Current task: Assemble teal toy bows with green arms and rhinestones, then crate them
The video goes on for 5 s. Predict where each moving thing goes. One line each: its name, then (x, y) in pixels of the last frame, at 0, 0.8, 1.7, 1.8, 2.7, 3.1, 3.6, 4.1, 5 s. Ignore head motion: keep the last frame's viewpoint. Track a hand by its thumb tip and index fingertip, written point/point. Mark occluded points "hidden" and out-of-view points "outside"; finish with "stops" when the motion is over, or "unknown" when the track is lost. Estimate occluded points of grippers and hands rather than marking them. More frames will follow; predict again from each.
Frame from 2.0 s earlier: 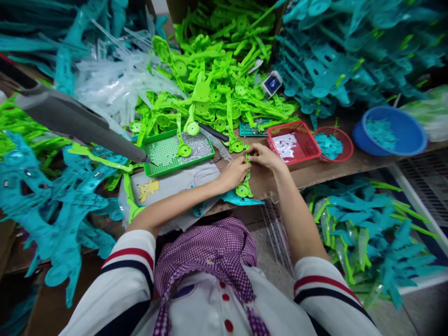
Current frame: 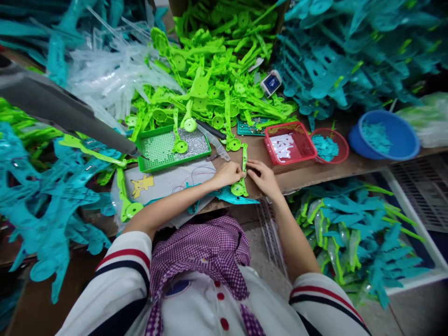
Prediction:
left hand: (244, 173)/(241, 177) (168, 234)/(173, 225) (242, 181)/(242, 181) (242, 181)/(242, 181) (242, 179)/(243, 179) (237, 192)/(241, 189) (231, 190)/(239, 185) (232, 191)/(237, 188) (227, 190)/(234, 187)

